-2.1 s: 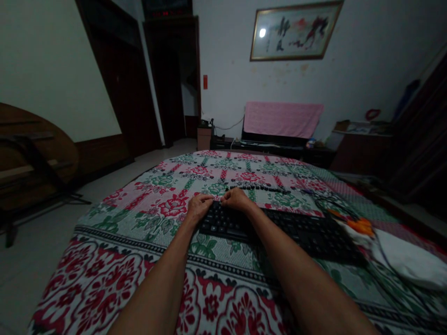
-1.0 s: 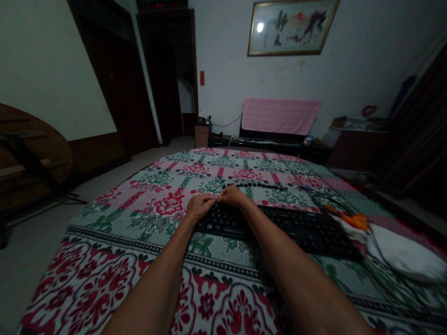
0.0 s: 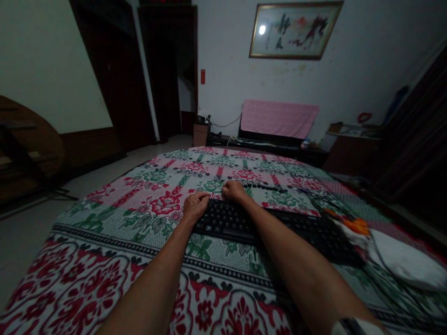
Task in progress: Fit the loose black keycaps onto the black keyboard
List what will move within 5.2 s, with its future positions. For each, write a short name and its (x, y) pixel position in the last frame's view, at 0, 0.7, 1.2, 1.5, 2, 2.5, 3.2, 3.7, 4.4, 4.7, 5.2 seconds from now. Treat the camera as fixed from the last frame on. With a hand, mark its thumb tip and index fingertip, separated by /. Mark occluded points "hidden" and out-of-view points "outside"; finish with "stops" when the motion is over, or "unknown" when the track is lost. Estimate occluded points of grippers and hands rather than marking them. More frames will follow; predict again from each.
black keycap: (229, 186) (234, 188) (230, 191) (226, 198) (225, 200) hidden hidden hidden hidden hidden hidden
left hand: (207, 197)/(211, 194) (208, 197)/(211, 195) (208, 197)/(210, 195) (208, 197)/(210, 195) (208, 197)/(210, 196) (208, 197)/(211, 196) (212, 198)/(217, 195) (217, 203)/(223, 202) (217, 204)/(224, 204) stops
right hand: (225, 189)/(224, 190) (235, 188)/(232, 188) (231, 191)/(227, 192) (228, 198)/(224, 199) (231, 202)/(229, 207) (228, 202)/(225, 203) (223, 199)/(221, 194) (225, 202)/(223, 201) (225, 202)/(223, 201) (225, 202)/(223, 202) (229, 202)/(221, 201)

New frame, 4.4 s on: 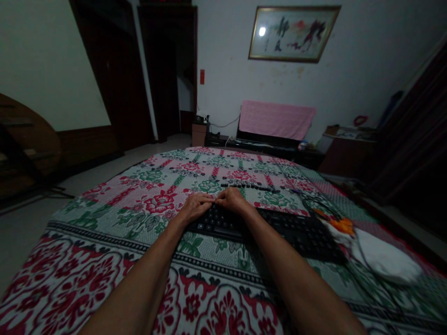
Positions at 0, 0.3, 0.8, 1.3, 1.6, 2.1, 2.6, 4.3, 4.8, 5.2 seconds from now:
right hand: (218, 201)/(216, 201) (217, 201)/(216, 202) (221, 202)/(214, 200) (266, 215)/(254, 208) (272, 220)/(260, 211) (269, 223)/(257, 214) stops

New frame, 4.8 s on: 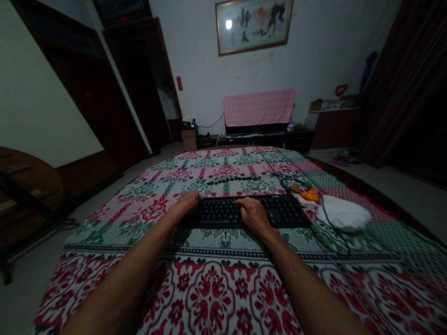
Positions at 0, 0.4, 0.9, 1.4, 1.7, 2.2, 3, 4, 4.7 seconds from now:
black keyboard: (242, 211) (242, 212) (241, 212) (240, 220) stops
right hand: (243, 207)/(235, 203) (244, 207)/(236, 203) (240, 201)/(239, 196) (222, 198)/(220, 197) (203, 203)/(200, 203) (203, 203)/(204, 205) stops

